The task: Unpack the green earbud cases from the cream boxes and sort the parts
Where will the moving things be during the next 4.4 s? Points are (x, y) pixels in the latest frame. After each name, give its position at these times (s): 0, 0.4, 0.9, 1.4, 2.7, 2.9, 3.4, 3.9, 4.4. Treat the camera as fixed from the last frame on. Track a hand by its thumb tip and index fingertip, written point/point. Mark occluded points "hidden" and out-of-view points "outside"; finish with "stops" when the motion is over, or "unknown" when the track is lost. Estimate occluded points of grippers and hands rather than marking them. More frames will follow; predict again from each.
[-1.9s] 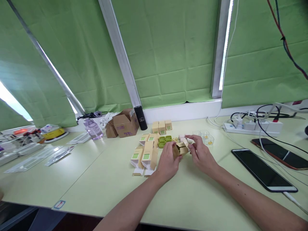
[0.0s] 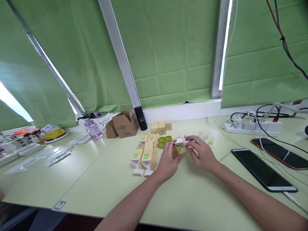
cream box with green label: (180, 149) (179, 149) (178, 149) (180, 150) (181, 148) (179, 145) (174, 140) (171, 139) (168, 138)
green and white earbud case: hidden (181, 150) (181, 149) hidden (183, 163) (186, 154) (189, 165) (186, 149) (184, 151)
left hand: (180, 156)/(178, 141) (180, 156)/(177, 141) (179, 157)/(177, 141) (178, 157)/(181, 143) (178, 155)/(183, 142) (173, 152)/(179, 139) (169, 149)/(169, 135) unknown
right hand: (191, 149)/(186, 148) (189, 154)/(187, 152) (188, 154)/(184, 149) (185, 150)/(183, 151) (181, 154)/(186, 155) (184, 147)/(189, 150) (190, 158)/(191, 161) (187, 144)/(186, 146) (185, 147)/(182, 149)

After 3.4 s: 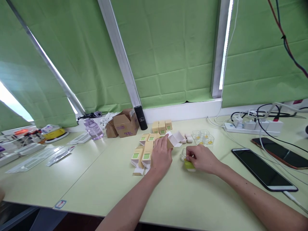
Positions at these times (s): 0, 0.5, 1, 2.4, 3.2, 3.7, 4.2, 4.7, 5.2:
cream box with green label: (174, 140) (171, 139) (168, 137) (173, 139) (179, 141) (181, 138) stops
green and white earbud case: (189, 164) (186, 149) (184, 151) (185, 155) stops
right hand: (190, 157)/(191, 161) (187, 143)/(186, 146) (185, 146)/(182, 148) (186, 147)/(182, 147) (184, 143)/(179, 143) (186, 139)/(183, 140) (186, 138)/(184, 138) (185, 140)/(184, 137) (185, 141)/(183, 138)

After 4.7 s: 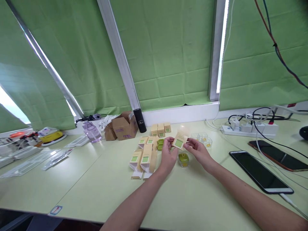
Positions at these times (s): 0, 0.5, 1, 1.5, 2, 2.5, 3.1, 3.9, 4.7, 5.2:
left hand: (180, 147)/(175, 141) (178, 148)/(175, 142) (179, 147)/(176, 141) (179, 152)/(177, 139) (176, 153)/(176, 140) (178, 148)/(175, 141) (174, 146)/(174, 140) (180, 147)/(174, 140) (176, 145)/(175, 147) (176, 145)/(175, 149)

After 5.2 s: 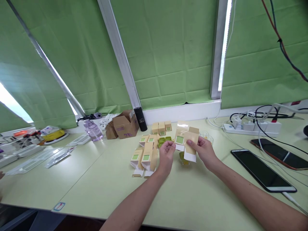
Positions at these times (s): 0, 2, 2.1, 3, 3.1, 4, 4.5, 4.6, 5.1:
cream box with green label: (187, 141) (182, 140) (182, 134) (187, 118) (192, 118) (194, 126) stops
left hand: (177, 143)/(176, 147) (175, 144)/(174, 145) (173, 142)/(173, 143) (172, 139)/(171, 139) (174, 141)/(173, 140) (177, 144)/(178, 143) (186, 155)/(184, 145) (187, 159)/(185, 146) (186, 162)/(185, 151)

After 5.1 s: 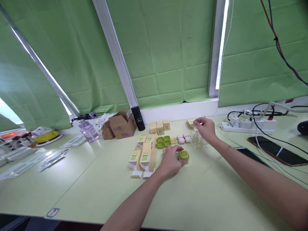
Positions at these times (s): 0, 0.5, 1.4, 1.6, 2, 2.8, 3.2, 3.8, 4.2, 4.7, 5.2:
green and white earbud case: (183, 155) (180, 147) (182, 144) (182, 144) (181, 147) (179, 147) (180, 148) (180, 147) (175, 143) (170, 142) (171, 143)
clear plastic case cover: (184, 160) (183, 149) (184, 147) (184, 147) (184, 148) (183, 149) (184, 149) (184, 150) (183, 148) (184, 144) (206, 137)
left hand: (185, 162)/(184, 151) (181, 147)/(179, 142) (178, 146)/(178, 142) (178, 146)/(178, 142) (177, 144)/(179, 142) (175, 144)/(176, 143) (176, 146)/(177, 146) (176, 146)/(178, 147) (170, 141)/(171, 141) (166, 140)/(167, 143) (168, 140)/(168, 144)
right hand: (195, 122)/(193, 123) (186, 143)/(184, 140) (188, 146)/(186, 143) (188, 145)/(186, 142) (186, 149)/(187, 140) (183, 153)/(186, 141) (182, 153)/(183, 142) (183, 153)/(183, 141) (184, 151)/(184, 140) (189, 149)/(187, 150) (210, 137)/(208, 139)

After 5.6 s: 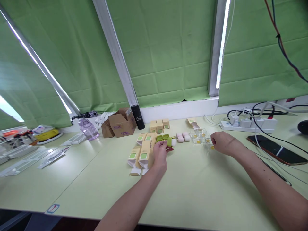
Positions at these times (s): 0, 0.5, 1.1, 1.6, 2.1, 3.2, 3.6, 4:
green and white earbud case: (171, 142) (171, 142) (174, 143) (177, 147) (181, 145) stops
left hand: (168, 140)/(168, 142) (169, 140)/(169, 143) (172, 144)/(171, 144) (176, 146)/(175, 147) (171, 140)/(171, 146) (182, 147)/(180, 141) stops
right hand: (220, 146)/(215, 146) (219, 147)/(215, 146) (198, 139)/(193, 136) (185, 149)/(177, 142) (183, 147)/(184, 142) (183, 149)/(182, 140) (184, 149)/(178, 142) (183, 148)/(179, 142)

